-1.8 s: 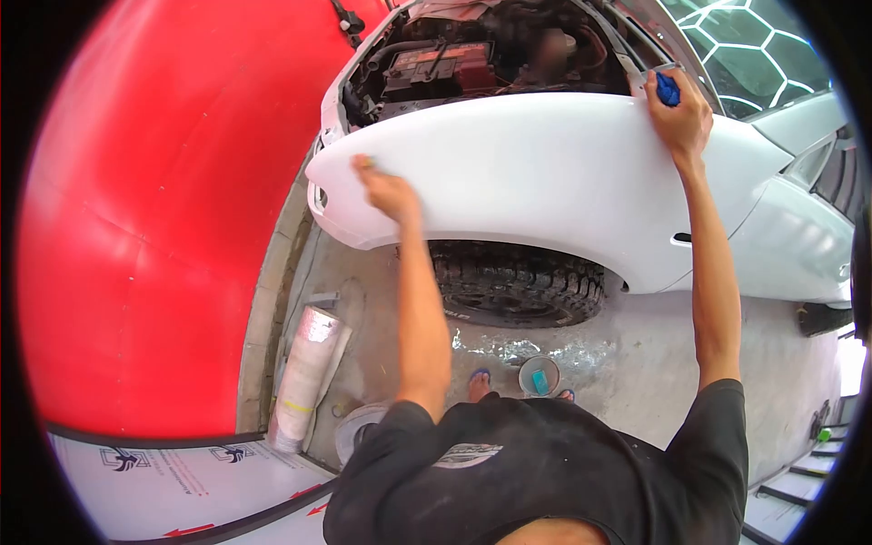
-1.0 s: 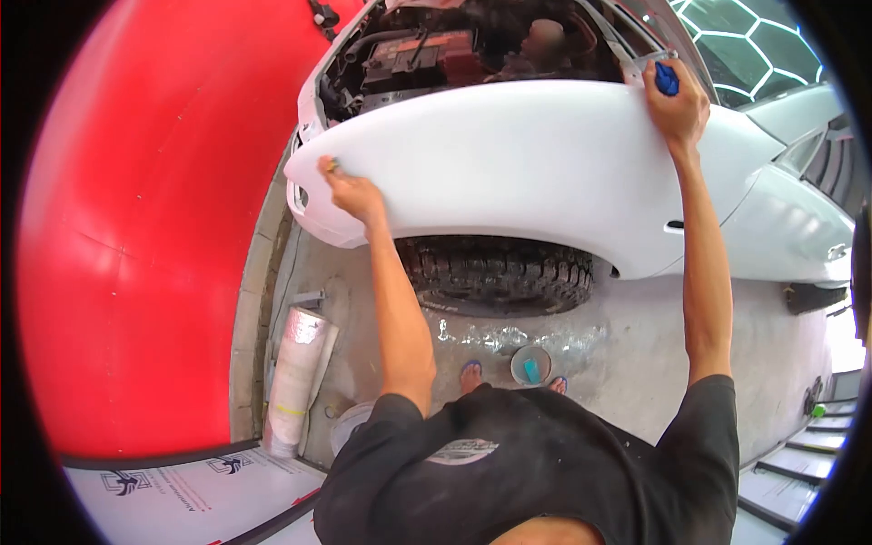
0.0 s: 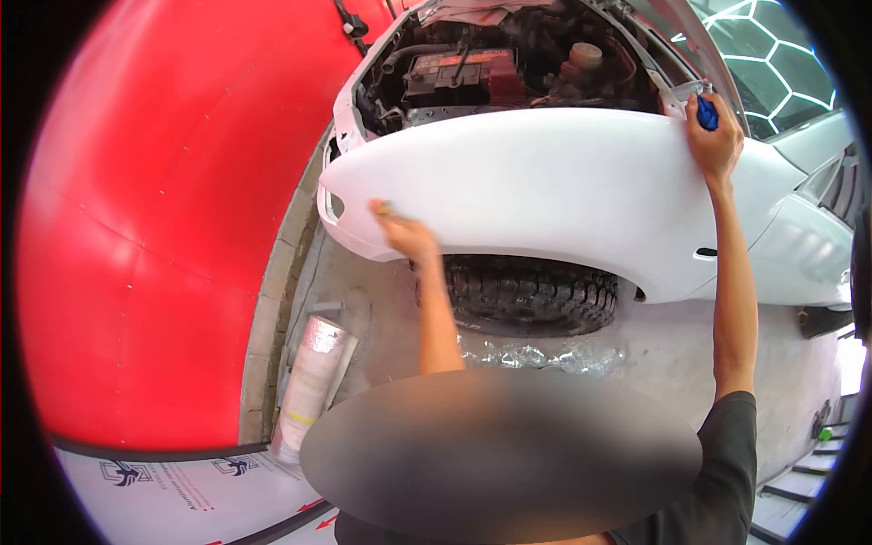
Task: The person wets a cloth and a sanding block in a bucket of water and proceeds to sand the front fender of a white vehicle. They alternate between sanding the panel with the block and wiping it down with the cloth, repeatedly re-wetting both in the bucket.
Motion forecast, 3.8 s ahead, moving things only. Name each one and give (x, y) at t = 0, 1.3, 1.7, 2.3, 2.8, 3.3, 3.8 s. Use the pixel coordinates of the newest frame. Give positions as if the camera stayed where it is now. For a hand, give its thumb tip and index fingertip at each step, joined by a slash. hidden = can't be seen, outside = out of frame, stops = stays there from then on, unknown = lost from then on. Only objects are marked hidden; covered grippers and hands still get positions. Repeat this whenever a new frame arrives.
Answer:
grey and yellow sanding block: (386, 208) (443, 241) (440, 238) (475, 240) (465, 231) (536, 229) (464, 212)
left hand: (392, 213)/(376, 199) (451, 242)/(434, 227) (456, 240)/(433, 231) (482, 239)/(461, 225) (478, 232)/(456, 222) (520, 235)/(507, 216) (472, 217)/(454, 202)

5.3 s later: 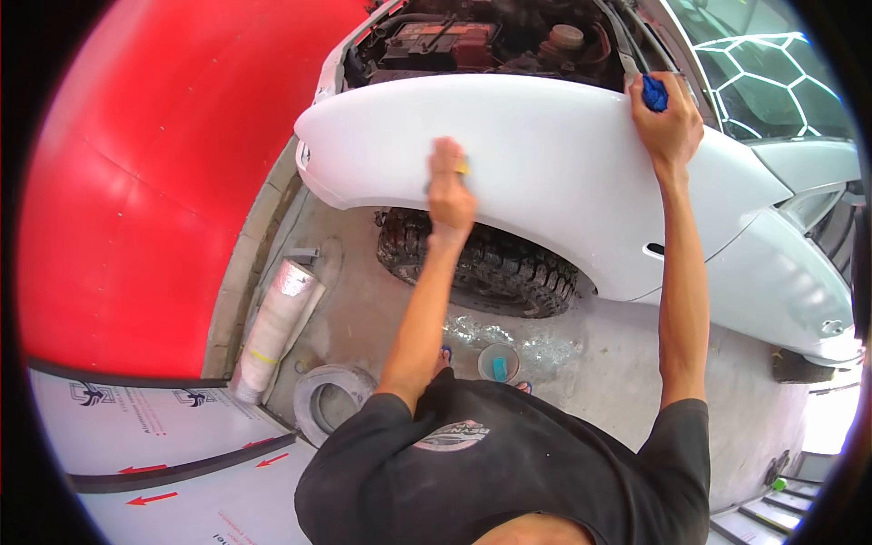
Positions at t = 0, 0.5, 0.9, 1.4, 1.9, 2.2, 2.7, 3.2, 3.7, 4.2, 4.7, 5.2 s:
grey and yellow sanding block: (458, 166) (330, 134) (340, 118) (362, 120) (426, 139) (389, 149) (380, 171) (315, 177) (312, 178) (353, 203) (409, 208) (373, 207)
left hand: (453, 167)/(451, 142) (340, 137)/(331, 124) (347, 122)/(338, 107) (374, 126)/(361, 108) (423, 139)/(418, 115) (388, 151)/(370, 131) (378, 173)/(370, 154) (315, 174)/(311, 169) (315, 178)/(313, 174) (355, 200)/(354, 193) (413, 207)/(397, 200) (372, 205)/(363, 199)

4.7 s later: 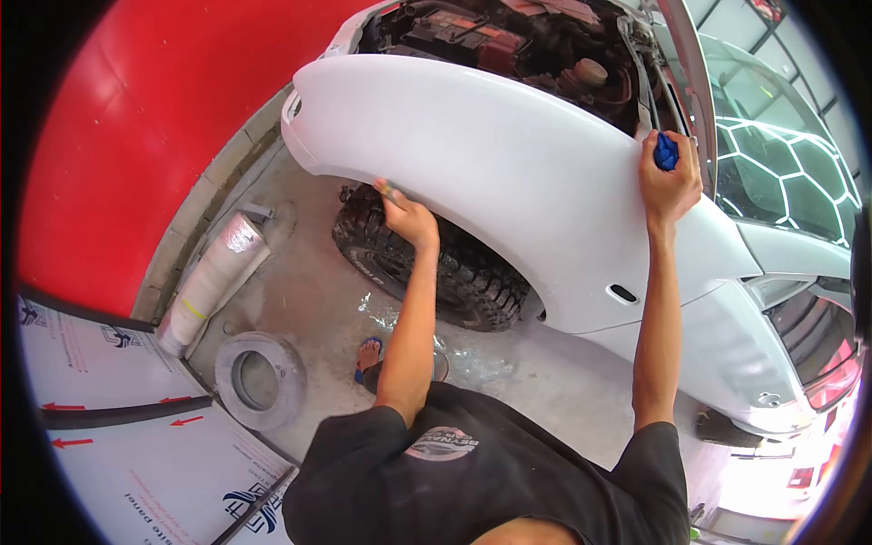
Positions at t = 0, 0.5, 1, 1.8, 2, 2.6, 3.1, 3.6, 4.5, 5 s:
blue cloth: (665, 153) (664, 151) (663, 151) (665, 151) (665, 151) (665, 151) (664, 151) (666, 152) (606, 138) (421, 138)
grey and yellow sanding block: (387, 189) (348, 179) (325, 166) (355, 175) (440, 214) (341, 135) (388, 146) (432, 163) (310, 225) (300, 372)
left hand: (391, 189)/(377, 178) (348, 177)/(340, 168) (331, 168)/(327, 161) (361, 182)/(348, 163) (431, 215)/(437, 189) (352, 145)/(344, 129) (388, 151)/(383, 127) (424, 164)/(434, 137) (309, 225)/(312, 226) (301, 363)/(304, 368)
right hand: (652, 131)/(664, 138) (653, 129)/(664, 134) (652, 130)/(664, 134) (655, 134)/(667, 137) (653, 134)/(665, 138) (654, 136)/(666, 139) (655, 131)/(668, 137) (656, 128)/(669, 136) (603, 146)/(607, 132) (434, 94)/(454, 55)

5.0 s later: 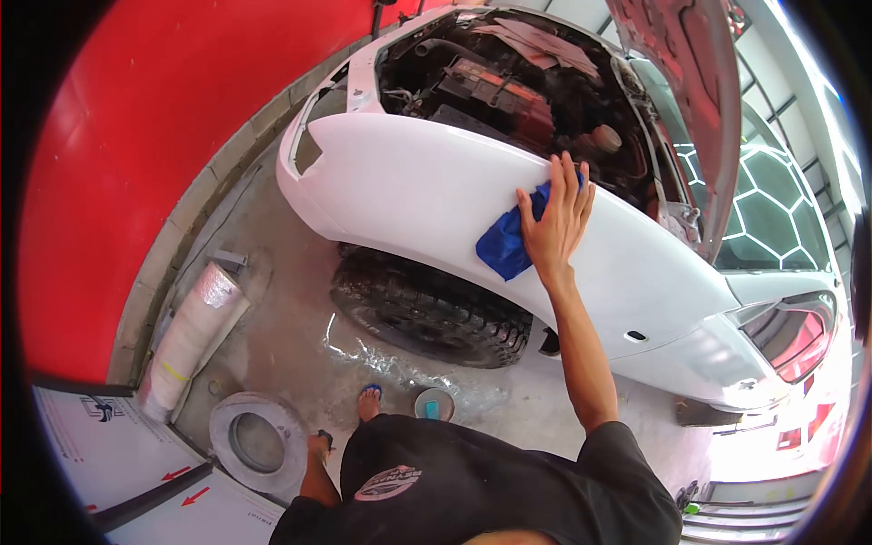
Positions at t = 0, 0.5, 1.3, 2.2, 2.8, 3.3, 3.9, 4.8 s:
blue cloth: (514, 238) (372, 199) (321, 234) (564, 316) (448, 193) (620, 246) (439, 182) (286, 235)
grey and yellow sanding block: (324, 439) (290, 380) (324, 474) (347, 451) (332, 426) (351, 405) (318, 380) (262, 359)
left hand: (324, 430)/(327, 433) (290, 376)/(294, 374) (322, 467)/(325, 466) (346, 444)/(348, 443) (332, 418)/(336, 418) (351, 396)/(355, 397) (323, 375)/(325, 378) (244, 347)/(259, 337)
right hand: (523, 191)/(553, 158) (342, 156)/(337, 113) (325, 247)/(295, 197) (547, 325)/(578, 274) (433, 160)/(460, 108) (638, 224)/(663, 199) (435, 144)/(457, 98) (293, 240)/(286, 225)

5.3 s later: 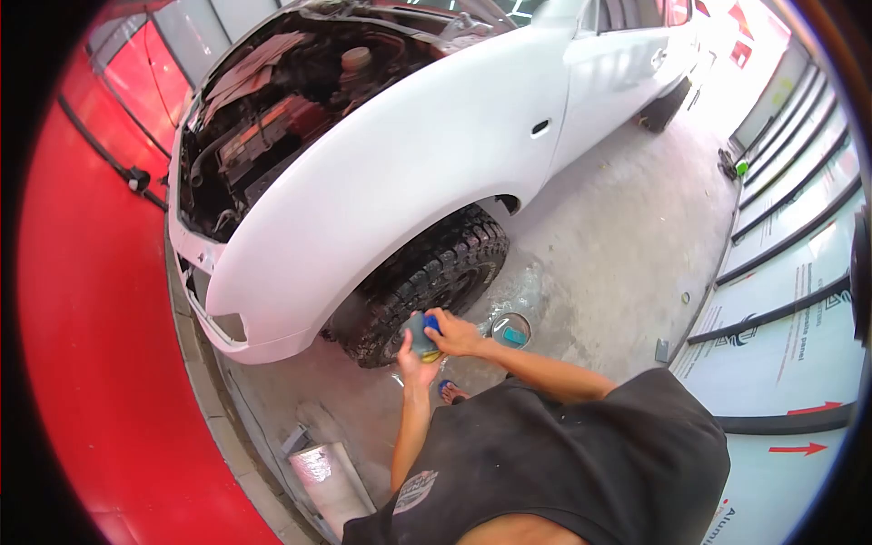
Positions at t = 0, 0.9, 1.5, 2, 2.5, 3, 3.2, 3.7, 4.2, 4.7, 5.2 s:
blue cloth: (431, 326) (497, 342) (423, 347) (463, 336) (490, 322) (510, 334) (514, 338) (513, 331) (454, 286) (424, 207) (505, 40)
grey and yellow sanding block: (421, 337) (499, 306) (473, 333) (484, 300) (562, 309) (510, 360) (519, 352) (521, 356) (473, 287) (505, 69) (426, 69)
left hand: (406, 330)/(415, 315) (478, 325)/(497, 322) (412, 337)/(427, 328) (440, 321)/(450, 320) (485, 300)/(497, 302) (509, 335)/(511, 329) (511, 339)/(513, 332) (514, 330)/(515, 324) (444, 268)/(461, 276) (419, 184)/(423, 172) (525, 35)/(503, 27)
right hand: (425, 331)/(430, 313) (510, 298)/(512, 296) (480, 331)/(469, 330) (492, 308)/(474, 310) (572, 307)/(564, 306) (516, 357)/(508, 358) (523, 350)/(515, 349) (529, 352)/(519, 354) (472, 277)/(470, 265) (498, 69)/(511, 48) (410, 99)/(437, 69)

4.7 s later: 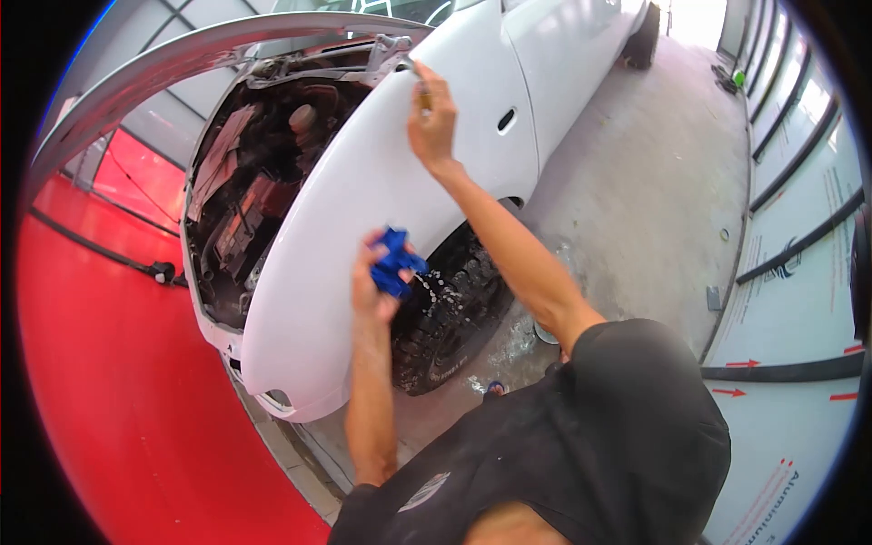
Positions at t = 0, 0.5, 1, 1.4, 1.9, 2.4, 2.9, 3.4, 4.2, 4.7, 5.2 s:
blue cloth: (394, 263) (412, 55) (399, 33) (289, 194) stops
grey and yellow sanding block: (421, 89) (346, 123) (424, 54) (418, 59) (425, 51) (438, 36) (440, 40) (464, 30) (462, 20) (450, 38) outside
left hand: (379, 244)/(384, 227) (429, 40)/(406, 41) (418, 28)/(400, 29) (290, 176)/(286, 181) stops
right hand: (414, 92)/(418, 63) (343, 160)/(357, 118) (415, 67)/(432, 38) (405, 76)/(425, 44) (416, 66)/(428, 34) (426, 56)/(435, 30) (428, 50)/(445, 21) (449, 44)/(471, 18) (450, 30)/(473, 8) (440, 49)/(460, 24) (474, 6)/outside

